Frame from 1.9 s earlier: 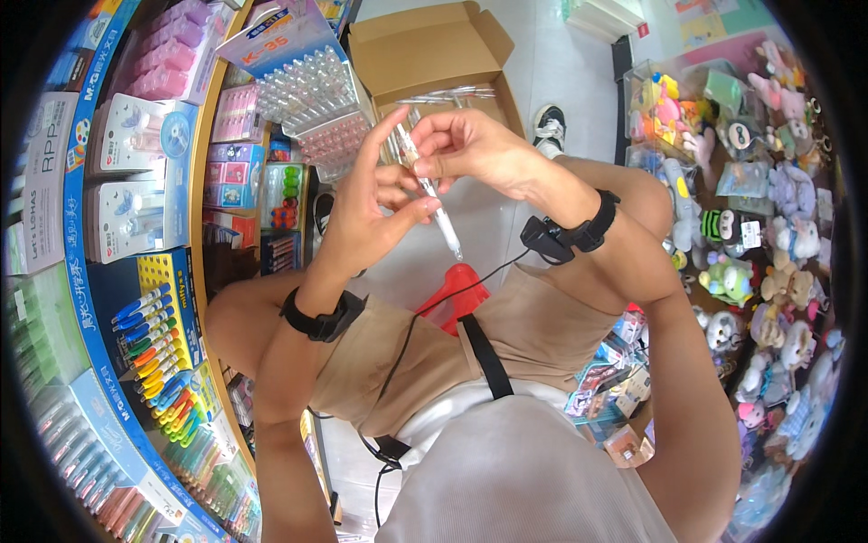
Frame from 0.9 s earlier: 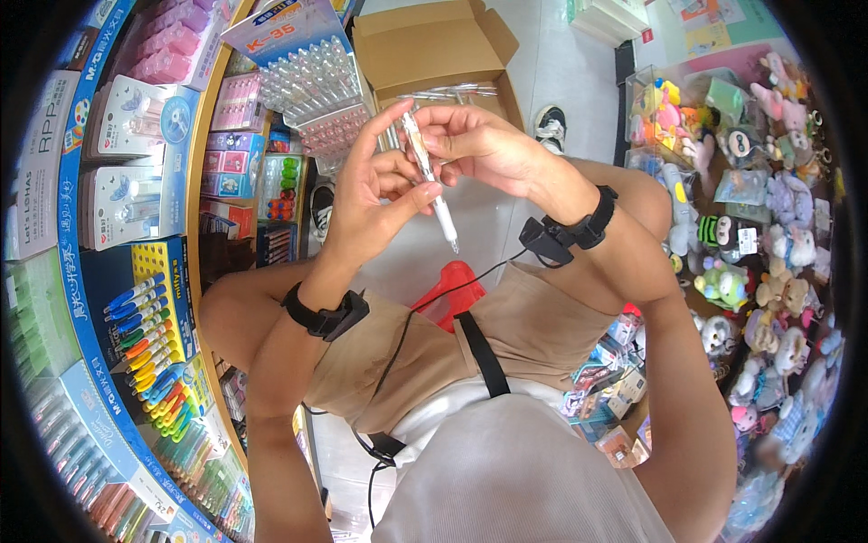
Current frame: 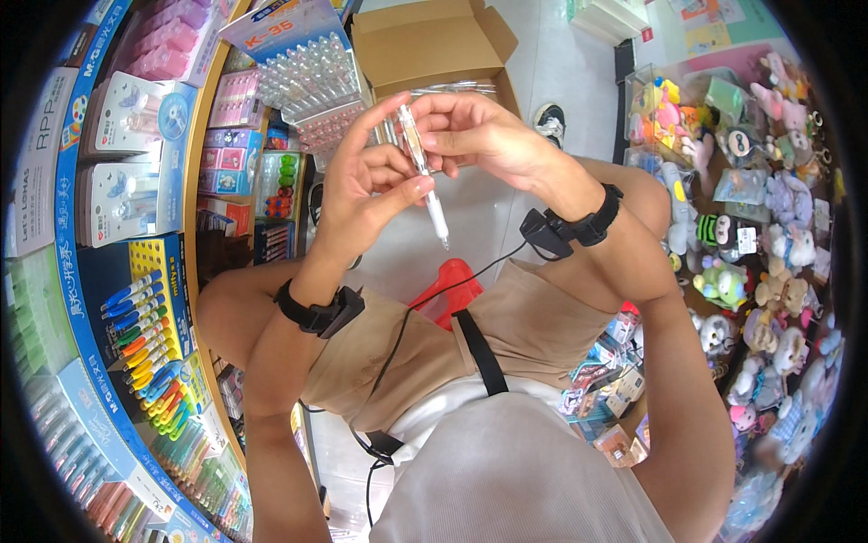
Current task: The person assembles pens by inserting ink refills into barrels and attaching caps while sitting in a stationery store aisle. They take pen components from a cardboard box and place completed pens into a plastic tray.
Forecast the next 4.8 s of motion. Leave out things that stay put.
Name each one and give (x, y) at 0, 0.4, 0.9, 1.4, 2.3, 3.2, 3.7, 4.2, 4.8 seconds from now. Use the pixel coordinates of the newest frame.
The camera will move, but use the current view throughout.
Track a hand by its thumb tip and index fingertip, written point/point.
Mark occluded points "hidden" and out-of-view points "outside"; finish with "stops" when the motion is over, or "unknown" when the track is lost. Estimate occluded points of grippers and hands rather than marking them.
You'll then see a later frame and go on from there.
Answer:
clear pen with white grip: (425, 176) (424, 179) (410, 136) (379, 156) (392, 162) hidden hidden hidden hidden
left hand: (429, 181)/(400, 98) (429, 181)/(400, 99) (416, 169)/(392, 95) (271, 123)/(263, 94) (282, 120)/(280, 92) (293, 124)/(293, 96) (305, 133)/(307, 108) (323, 139)/(326, 111) (344, 136)/(348, 109)
right hand: (423, 141)/(401, 131) (422, 140)/(405, 134) (403, 124)/(408, 121) (382, 157)/(385, 148) (401, 166)/(400, 163) (465, 169)/(471, 170) (458, 157)/(458, 160) (446, 167)/(447, 159) (463, 136)/(466, 132)

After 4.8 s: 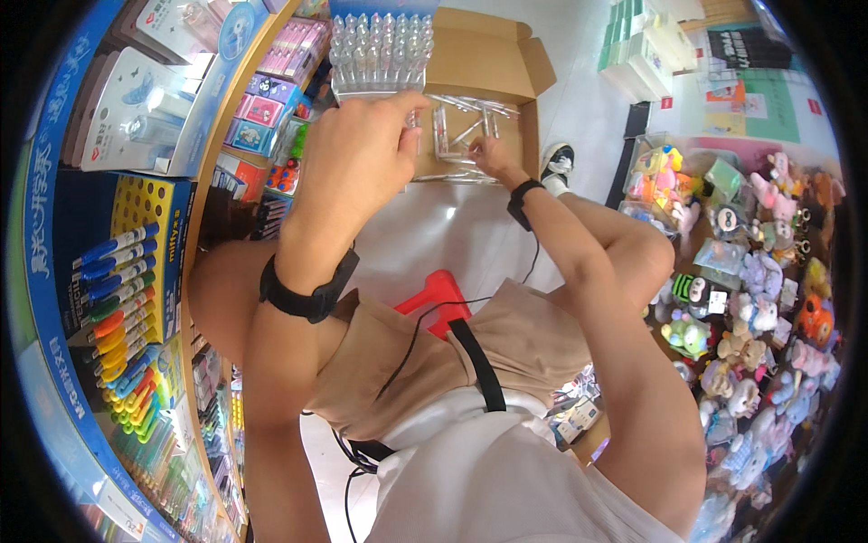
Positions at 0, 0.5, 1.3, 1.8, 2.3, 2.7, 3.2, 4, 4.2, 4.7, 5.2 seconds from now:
clear pink-tinted pen with white grip: (473, 149) (502, 123) (441, 156) (444, 146) (453, 153) (453, 151) (455, 151) (432, 142) (410, 146) (388, 152) (386, 164)
left hand: (407, 131)/(417, 105) (412, 150)/(423, 122) (457, 170)/(439, 136) (456, 158)/(428, 73) (462, 162)/(437, 78) (461, 160)/(436, 76) (472, 166)/(443, 75) (419, 171)/(426, 108) (351, 121)/(331, 66) (329, 100)/(312, 57) (334, 100)/(325, 57)
right hand: (469, 154)/(471, 150) (505, 124)/(506, 118) (461, 173)/(446, 154) (445, 203)/(430, 192) (448, 208)/(447, 201) (445, 222)/(451, 205) (448, 220)/(448, 209) (452, 117)/(450, 116) (413, 125)/(413, 122) (395, 158)/(393, 155) (395, 172)/(398, 169)

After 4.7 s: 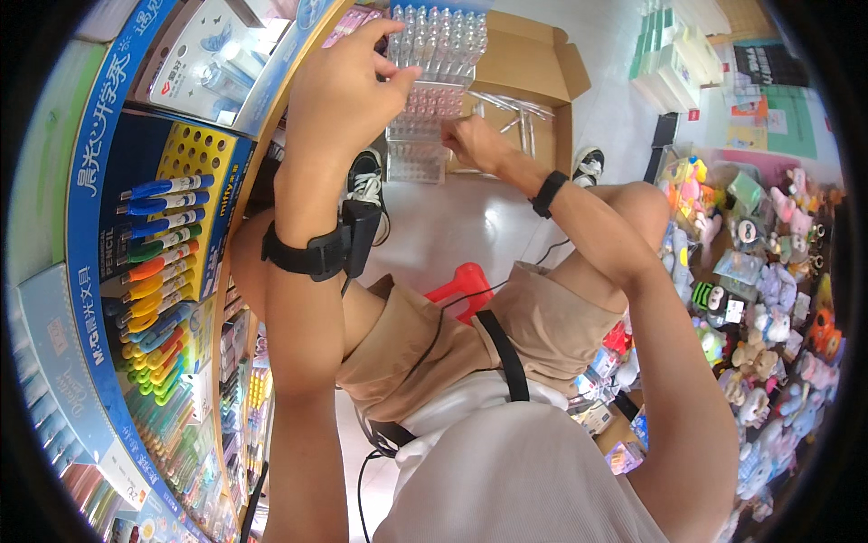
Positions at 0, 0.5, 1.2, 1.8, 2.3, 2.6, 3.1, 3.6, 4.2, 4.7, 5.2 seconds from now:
red pen with pink grip: hidden hidden hidden hidden hidden hidden hidden hidden (531, 124) (533, 174) (529, 175)
left hand: (414, 73)/(400, 32) (418, 74)/(412, 34) (432, 81)/(428, 43) (432, 86)/(427, 49) (441, 107)/(443, 67) (442, 130)/(449, 89) (459, 154)/(466, 113) (466, 160)/(473, 117) (472, 155)/(481, 119) (521, 192)/(526, 159) (542, 191)/(540, 104)
right hand: (451, 145)/(450, 141) (448, 158)/(451, 156) (446, 165)/(440, 161) (454, 166)/(448, 160) (541, 178)/(541, 178) (519, 160)/(517, 155) (473, 147)/(482, 142) (464, 147)/(474, 149) (534, 131)/(539, 129) (545, 159)/(544, 160) (536, 139)/(538, 152)

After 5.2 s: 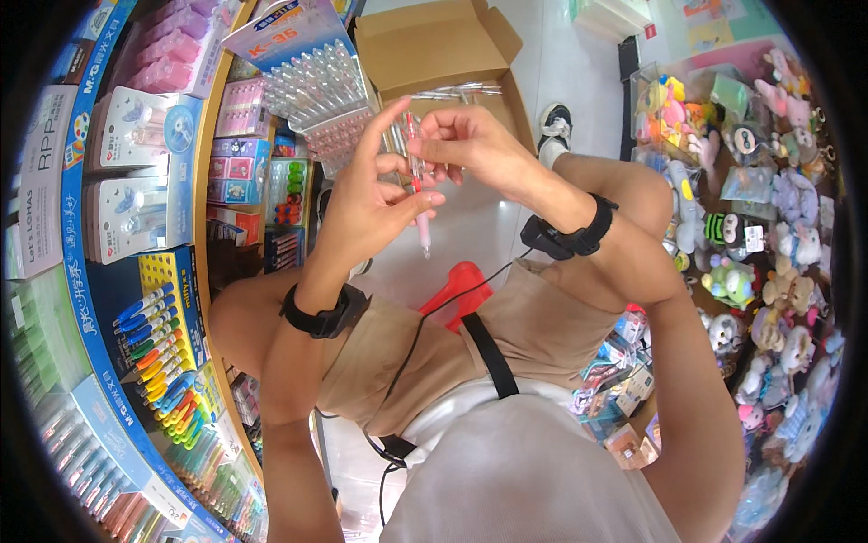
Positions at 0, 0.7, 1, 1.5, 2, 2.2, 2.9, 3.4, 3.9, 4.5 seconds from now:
red pen with pink grip: (418, 185) (413, 185) (418, 195) (417, 192) (423, 197) (422, 196) (418, 188) (407, 183) (381, 178) (357, 149)
left hand: (437, 195)/(404, 107) (417, 168)/(396, 106) (415, 168)/(399, 117) (416, 167)/(402, 116) (423, 169)/(412, 121) (422, 168)/(411, 123) (433, 182)/(422, 116) (415, 177)/(415, 134) (313, 134)/(302, 103) (206, 144)/(202, 117)
right hand: (411, 146)/(423, 156) (416, 143)/(413, 158) (415, 144)/(418, 164) (415, 136)/(409, 154) (415, 145)/(397, 146) (416, 148)/(401, 148) (411, 150)/(410, 151) (422, 120)/(422, 121) (389, 156)/(392, 154) (360, 152)/(360, 145)

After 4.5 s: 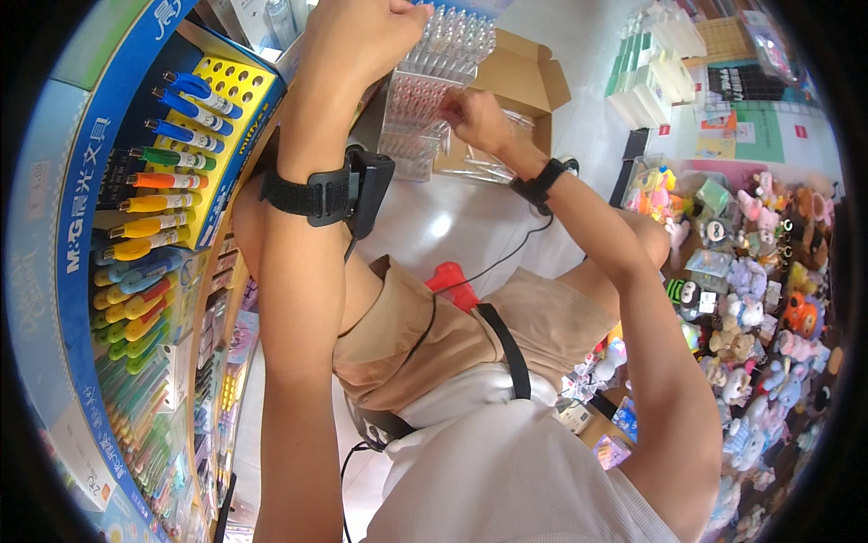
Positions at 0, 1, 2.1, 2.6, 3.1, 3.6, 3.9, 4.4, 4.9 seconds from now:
red pen with pink grip: (443, 113) (457, 114) (458, 106) (462, 109) (456, 113) hidden hidden hidden hidden
left hand: (430, 4)/outside (442, 18)/outside (445, 36)/(448, 12) (449, 37)/(452, 12) (452, 50)/(456, 26) (460, 84)/(471, 58) (455, 99)/(465, 73) (461, 118)/(468, 93) (468, 121)/(481, 94)
right hand: (446, 116)/(448, 111) (464, 110)/(467, 107) (463, 103)/(461, 100) (466, 108)/(465, 108) (455, 119)/(454, 112) (521, 169)/(520, 167) (501, 169)/(499, 163) (491, 165)/(489, 160) (500, 158)/(503, 155)

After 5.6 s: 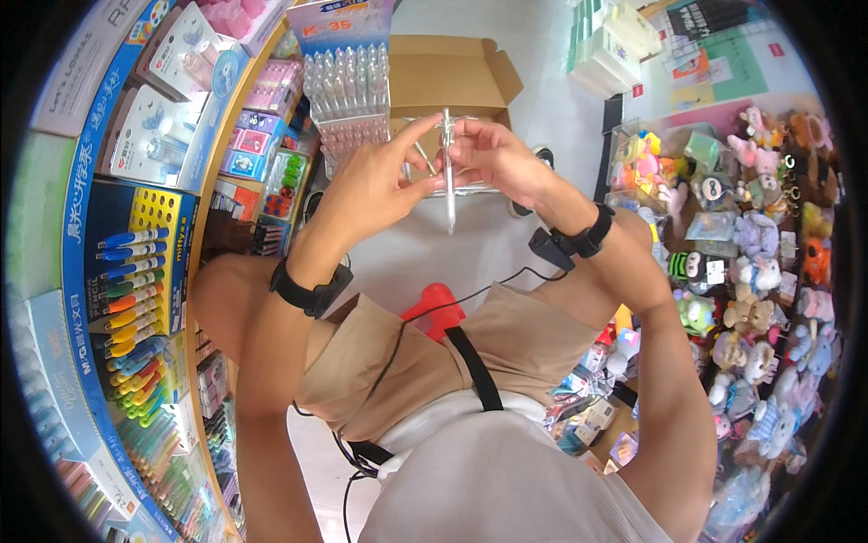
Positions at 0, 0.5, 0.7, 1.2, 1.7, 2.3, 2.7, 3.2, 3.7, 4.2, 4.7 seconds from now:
clear pen with white grip: (449, 171) (460, 188) (461, 187) (460, 169) (452, 172) (456, 192) (444, 192) (443, 195) (435, 176) (399, 167) (383, 177)
left hand: (436, 187)/(438, 122) (458, 213)/(454, 118) (465, 220)/(460, 119) (444, 200)/(456, 121) (438, 194)/(450, 110) (450, 198)/(454, 117) (452, 203)/(460, 123) (450, 201)/(456, 126) (443, 184)/(444, 113) (324, 94)/(325, 59) (291, 88)/(301, 53)
right hand: (449, 146)/(439, 144) (457, 166)/(443, 155) (455, 174)/(443, 159) (442, 178)/(447, 168) (452, 151)/(439, 157) (452, 150)/(444, 161) (466, 133)/(436, 148) (467, 133)/(453, 146) (465, 123)/(449, 135) (411, 152)/(416, 150) (379, 175)/(385, 170)

